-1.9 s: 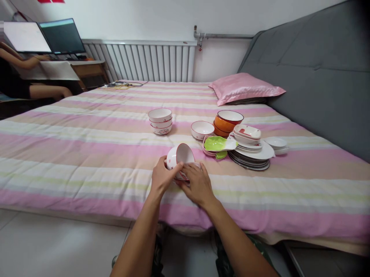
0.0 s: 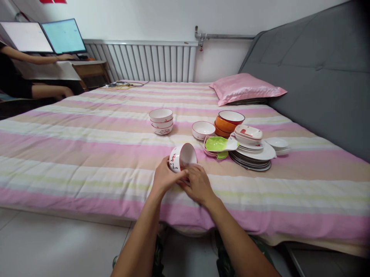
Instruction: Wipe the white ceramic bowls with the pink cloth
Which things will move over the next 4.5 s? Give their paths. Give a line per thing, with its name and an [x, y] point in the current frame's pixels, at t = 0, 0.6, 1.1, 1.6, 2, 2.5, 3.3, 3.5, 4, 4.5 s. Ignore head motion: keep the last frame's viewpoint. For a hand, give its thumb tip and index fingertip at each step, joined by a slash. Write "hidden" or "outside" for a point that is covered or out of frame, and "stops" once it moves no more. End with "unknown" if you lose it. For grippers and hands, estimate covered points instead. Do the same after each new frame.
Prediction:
white ceramic bowl with red rim: [183, 158] [180, 158] [182, 159] [182, 158] [182, 157] [180, 157] [180, 156] [175, 156] stops
pink cloth: [184, 168] [181, 178] [177, 178] [179, 178] [180, 178] [181, 178] [184, 172] [186, 162] [193, 165] [199, 168]
left hand: [186, 170]/[175, 158] [180, 160]/[173, 162] [180, 160]/[176, 161] [191, 171]/[175, 163] [187, 167]/[176, 162] [180, 160]/[174, 164] [182, 162]/[172, 162] [173, 157]/[171, 161] [168, 155]/[168, 157] [164, 154]/[167, 154]
right hand: [178, 180]/[178, 170] [178, 182]/[177, 173] [178, 180]/[179, 173] [183, 177]/[181, 174] [180, 177]/[181, 175] [176, 178]/[178, 173] [178, 176]/[181, 163] [177, 176]/[187, 156] [197, 164]/[197, 163] [207, 162]/[211, 158]

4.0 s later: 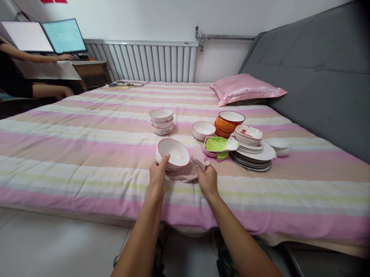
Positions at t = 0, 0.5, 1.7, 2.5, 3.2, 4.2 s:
white ceramic bowl with red rim: [173, 155] [175, 154] [168, 151] [178, 164] [179, 163] [190, 165]
left hand: [168, 155]/[169, 157] [164, 154]/[168, 153] [173, 164]/[157, 146] [184, 168]/[169, 150] [185, 171]/[175, 152] [197, 182]/[190, 154]
right hand: [197, 164]/[197, 163] [208, 162]/[211, 158] [207, 165]/[209, 161] [190, 171]/[192, 168] [186, 171]/[186, 155] [204, 155]/[193, 153]

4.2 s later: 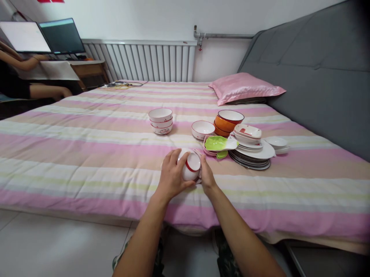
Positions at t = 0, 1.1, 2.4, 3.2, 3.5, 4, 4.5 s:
white ceramic bowl with red rim: [190, 165] [190, 169] [192, 165] [181, 162] [179, 162] [180, 161] [174, 162]
pink cloth: [199, 165] [202, 155] [201, 155] [197, 166] [195, 169] [196, 169] [190, 172]
left hand: [196, 182]/[189, 153] [198, 173]/[193, 161] [203, 179]/[198, 173] [188, 163]/[183, 160] [187, 162]/[181, 158] [185, 161]/[180, 157] [176, 156]/[172, 153]
right hand: [203, 154]/[193, 153] [205, 157]/[200, 151] [207, 156]/[198, 147] [199, 161]/[194, 154] [201, 164]/[192, 161] [202, 162]/[194, 156] [197, 164]/[191, 160]

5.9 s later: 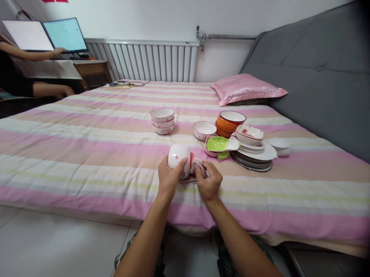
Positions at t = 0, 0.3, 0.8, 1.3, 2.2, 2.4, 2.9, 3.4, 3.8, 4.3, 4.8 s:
white ceramic bowl with red rim: [180, 161] [183, 160] [186, 160] [183, 160] [171, 161] [171, 161] [174, 158] [182, 160] [178, 158] [181, 158] [186, 160]
pink cloth: [197, 168] [199, 167] [200, 166] [200, 169] [185, 175] [190, 173] [201, 169] [207, 165] [185, 165] [189, 162] [197, 164]
left hand: [187, 159]/[180, 157] [191, 160]/[184, 161] [195, 163]/[189, 162] [190, 161]/[184, 162] [171, 153]/[168, 152] [169, 153]/[167, 152] [180, 158]/[173, 154] [195, 170]/[185, 174] [188, 172]/[185, 175] [185, 175]/[182, 177] [183, 174]/[181, 166]
right hand: [198, 166]/[196, 164] [200, 162]/[198, 160] [200, 162]/[200, 160] [195, 165]/[198, 166] [190, 166]/[192, 168] [199, 161]/[201, 164] [224, 157]/[225, 161] [225, 154]/[222, 158] [185, 175]/[183, 160] [190, 168]/[190, 152] [200, 160]/[202, 146]

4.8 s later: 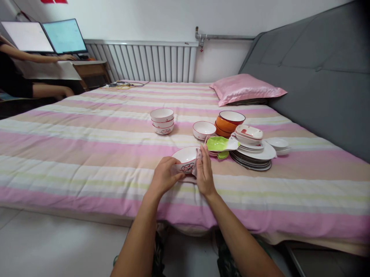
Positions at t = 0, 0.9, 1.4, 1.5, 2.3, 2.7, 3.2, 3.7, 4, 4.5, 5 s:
white ceramic bowl with red rim: [186, 160] [184, 159] [185, 162] [185, 162] [186, 163] [189, 164] stops
pink cloth: [197, 164] [195, 159] [197, 171] [199, 170] [203, 164] [206, 171] [207, 172] [208, 172] [209, 173] [210, 169] [210, 165]
left hand: [183, 174]/[181, 166] [186, 173]/[181, 177] [190, 179]/[182, 181] [191, 179]/[182, 181] [191, 178]/[183, 180] [195, 183]/[186, 182] [199, 184]/[189, 186] [182, 157]/[178, 158] [188, 165]/[182, 171] [184, 167]/[181, 170] [183, 169]/[182, 170]
right hand: [200, 160]/[202, 146] [189, 168]/[189, 152] [202, 162]/[198, 148] [205, 160]/[199, 147] [204, 156]/[207, 157] [206, 158]/[204, 158] unknown

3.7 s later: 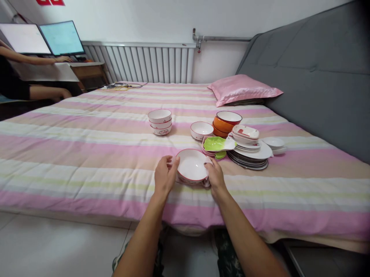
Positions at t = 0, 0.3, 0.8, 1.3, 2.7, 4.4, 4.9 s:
pink cloth: [206, 173] [206, 173] [207, 169] [207, 166] [210, 164] [208, 166] hidden
left hand: [179, 158]/[176, 159] [185, 165]/[179, 172] [181, 168]/[178, 170] [180, 170]/[180, 170] [179, 173]/[182, 159] [178, 173]/[178, 159] [176, 171]/[177, 152]

